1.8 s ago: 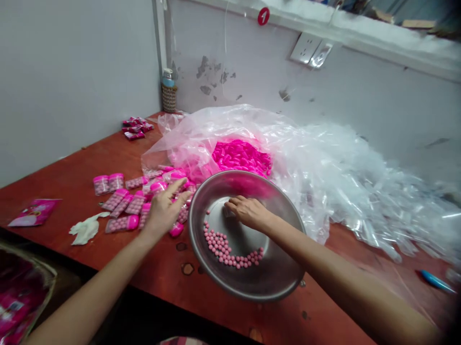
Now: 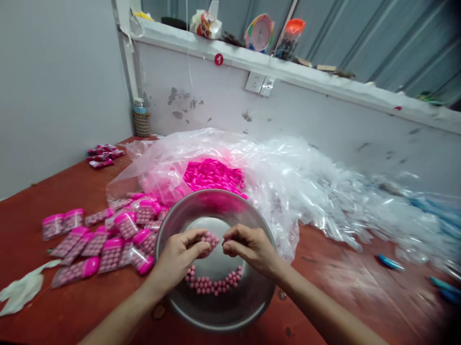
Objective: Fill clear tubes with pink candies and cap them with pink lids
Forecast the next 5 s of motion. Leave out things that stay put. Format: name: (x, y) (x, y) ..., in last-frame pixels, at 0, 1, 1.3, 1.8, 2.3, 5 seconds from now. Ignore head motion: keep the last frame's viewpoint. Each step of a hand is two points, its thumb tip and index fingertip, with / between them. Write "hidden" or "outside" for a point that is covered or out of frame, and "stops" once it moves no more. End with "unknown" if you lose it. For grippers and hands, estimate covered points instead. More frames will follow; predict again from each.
pink plastic lid: hidden hidden (239, 191) (225, 233) (212, 239) hidden
left hand: (211, 241)/(215, 233) (206, 234)/(209, 230) (209, 236)/(214, 230) (211, 241)/(219, 241) (211, 248)/(219, 249) unknown
right hand: (224, 246)/(224, 245) (238, 179)/(240, 181) (241, 192)/(236, 191) (234, 242)/(223, 232) (223, 252)/(210, 236) (346, 247)/(333, 239)

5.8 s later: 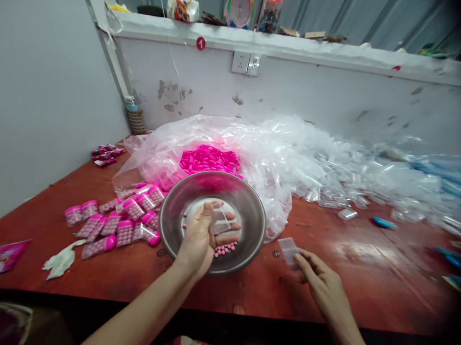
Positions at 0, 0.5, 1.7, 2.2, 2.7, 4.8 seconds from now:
clear candy tube: (220, 221) (224, 221) (227, 232) (200, 247) (200, 225) (200, 211)
clear candy tube: (293, 260) hidden (275, 253) stops
clear candy tube: (287, 248) hidden (271, 249) stops
left hand: (208, 198)/(217, 201) (211, 204)/(232, 209) (171, 228)/(173, 214) (179, 232)/(182, 218) (186, 222)/(191, 207) (198, 203)/(204, 207)
right hand: (291, 257)/(286, 252) (246, 226)/(244, 211) (227, 231)/(230, 232) (206, 251)/(202, 253) (200, 235)/(198, 227) (236, 163)/(239, 166)

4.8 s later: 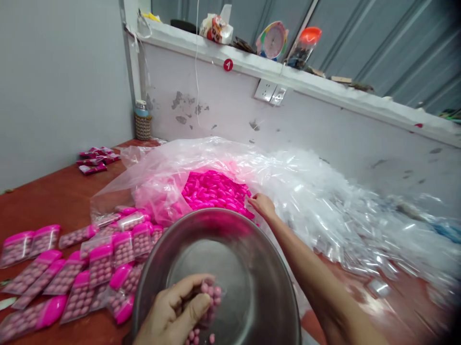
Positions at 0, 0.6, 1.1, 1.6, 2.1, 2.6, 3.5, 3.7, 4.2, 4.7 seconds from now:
clear candy tube: (210, 297) (215, 314) (225, 344) outside outside outside hidden hidden hidden hidden
pink plastic lid: hidden (244, 305) outside outside outside outside hidden hidden hidden hidden
pile of filled pink-capped tubes: (90, 266) (90, 266) (90, 266) (90, 266) (90, 266) (90, 266) (96, 265) (105, 258) (104, 224) (90, 217)
left hand: (211, 290)/(214, 281) (218, 301)/(222, 288) outside/(232, 324) outside/(236, 332) outside/(236, 330) outside/(249, 343) (16, 322)/(31, 292) (70, 328)/(21, 295) (74, 235)/(58, 221) (84, 214)/(78, 196)
right hand: (250, 198)/(253, 202) (251, 301)/(247, 321) outside/(228, 317) outside/(222, 342) outside/(226, 339) outside/(218, 340) outside outside/(114, 283) (66, 266)/(94, 227) (72, 268)/(89, 231)

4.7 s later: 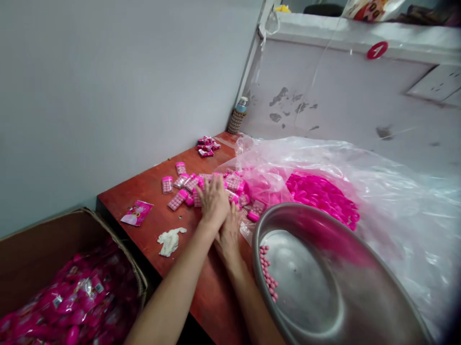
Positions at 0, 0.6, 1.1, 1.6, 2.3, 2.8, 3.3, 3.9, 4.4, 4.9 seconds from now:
round steel bowl: (331, 287) (331, 287) (336, 296) (363, 305) (363, 305) (363, 305) (363, 305) (359, 306) (354, 303) (355, 309)
clear candy tube: outside outside outside outside outside outside outside (307, 294) (291, 293) (351, 304)
left hand: (228, 189)/(223, 175) (256, 214)/(256, 205) (294, 276)/(290, 264) unknown
right hand: (215, 224)/(227, 203) outside outside outside outside outside outside (313, 290)/(306, 288) (293, 310)/(277, 285) (355, 312)/(331, 278)

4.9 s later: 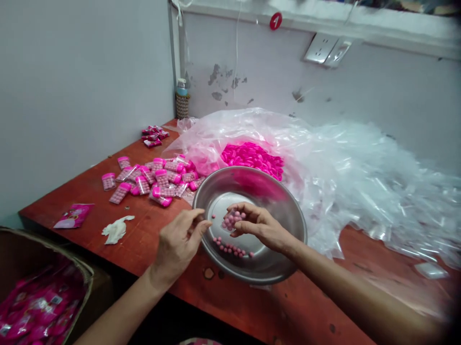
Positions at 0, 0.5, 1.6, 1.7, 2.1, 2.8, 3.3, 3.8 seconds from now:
clear candy tube: (232, 220) (253, 224) (248, 217) (249, 216) (259, 227) (258, 237) (259, 245) (252, 229)
pink plastic lid: hidden hidden hidden (291, 167) (263, 217) (266, 231) (273, 246) (257, 218)
left hand: (209, 224)/(206, 215) (256, 224)/(257, 217) (251, 220)/(251, 215) (251, 220)/(253, 215) (256, 231)/(264, 230) (261, 240)/(270, 238) (265, 243)/(269, 248) (257, 225)/(259, 223)
right hand: (236, 225)/(230, 210) (267, 225)/(256, 218) (285, 168)/(286, 169) (290, 170)/(289, 171) (275, 231)/(266, 221) (272, 243)/(274, 247) (275, 241)/(256, 218) (248, 238)/(259, 209)

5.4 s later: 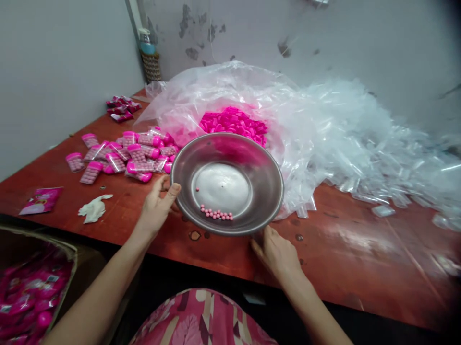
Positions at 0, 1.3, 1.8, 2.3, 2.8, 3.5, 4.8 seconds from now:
round steel bowl: (227, 184) (236, 187) (236, 197) (229, 190) stops
clear candy tube: (257, 237) hidden (198, 196) (214, 168) (226, 177) (228, 185) (221, 184)
left hand: (181, 186)/(174, 176) (207, 206)/(188, 180) (205, 219)/(180, 193) (185, 191)/(173, 173) (232, 182)/(233, 178) (233, 186)/(234, 183) (231, 182)/(226, 180)
right hand: (258, 239)/(261, 235) (215, 217)/(213, 213) (195, 203)/(187, 190) (216, 170)/(212, 155) (232, 181)/(229, 164) (243, 179)/(239, 165) (271, 148)/(270, 150)

